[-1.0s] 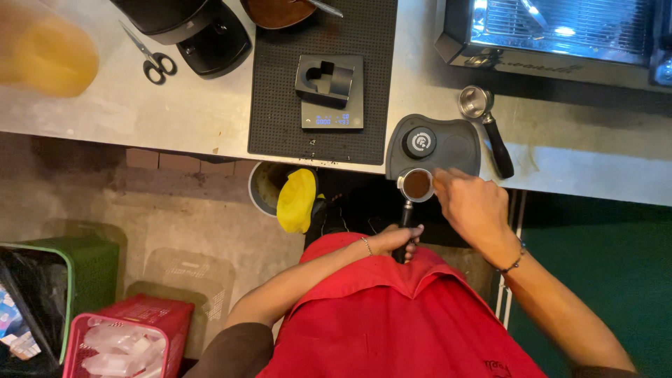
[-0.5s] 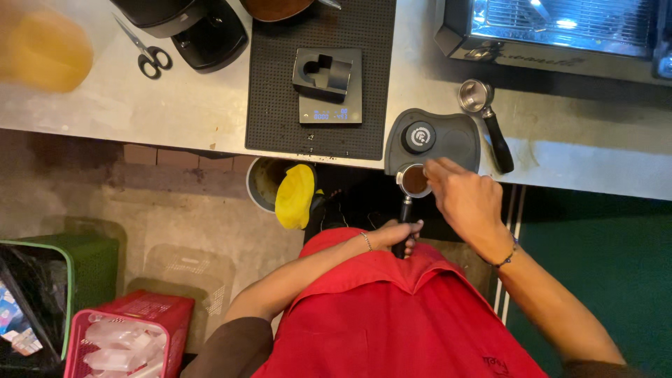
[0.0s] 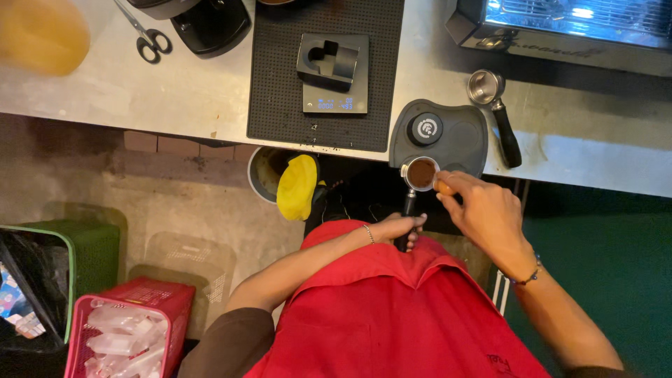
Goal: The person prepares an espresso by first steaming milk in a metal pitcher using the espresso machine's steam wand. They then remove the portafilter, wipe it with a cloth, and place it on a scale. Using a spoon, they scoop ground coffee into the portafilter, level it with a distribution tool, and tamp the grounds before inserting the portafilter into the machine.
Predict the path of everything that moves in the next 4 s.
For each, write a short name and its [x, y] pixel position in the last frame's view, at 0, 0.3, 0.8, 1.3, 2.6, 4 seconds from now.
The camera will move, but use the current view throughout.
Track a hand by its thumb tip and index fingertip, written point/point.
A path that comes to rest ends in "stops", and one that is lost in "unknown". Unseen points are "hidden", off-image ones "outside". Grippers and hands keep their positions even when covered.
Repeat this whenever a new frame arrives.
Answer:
needle distribution tool with orange handle: [445, 188] [461, 200] [473, 210] [398, 26] [387, 26] [387, 26]
left hand: [426, 219]/[422, 231] [426, 220]/[421, 231] [426, 218]/[421, 230] [425, 217]/[420, 230] [424, 264]/[421, 224] [428, 224]/[423, 234]
right hand: [443, 194]/[439, 178] [459, 212]/[468, 191] [463, 211]/[473, 199] [389, 31]/[400, 30] [414, 194]/[413, 216] [414, 143]/[422, 110]

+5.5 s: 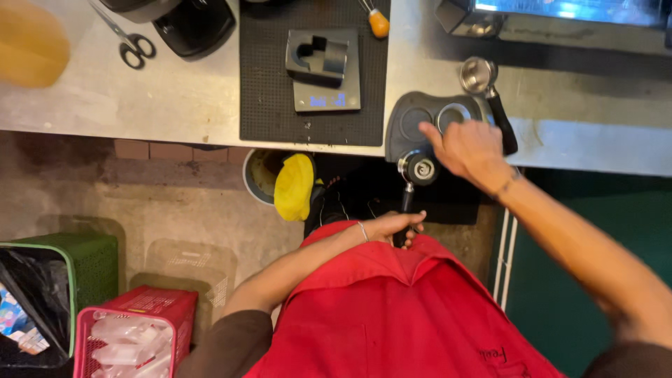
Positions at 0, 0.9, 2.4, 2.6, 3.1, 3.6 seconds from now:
portafilter filled with ground coffee: [411, 187] [414, 174] [198, 32] [196, 31] [185, 26] [203, 42]
round black coffee leveler with white logo: [422, 168] [420, 125] stops
left hand: [428, 218]/[424, 232] [436, 228]/[431, 228] [276, 173]/[263, 162] [270, 171]/[261, 160] [275, 169]/[273, 158] [236, 137]/[213, 120]
right hand: [417, 140]/[456, 154] [421, 187]/[440, 181] [189, 50]/[206, 65] [189, 48]/[203, 60] [179, 43]/[197, 50] [216, 83]/[235, 90]

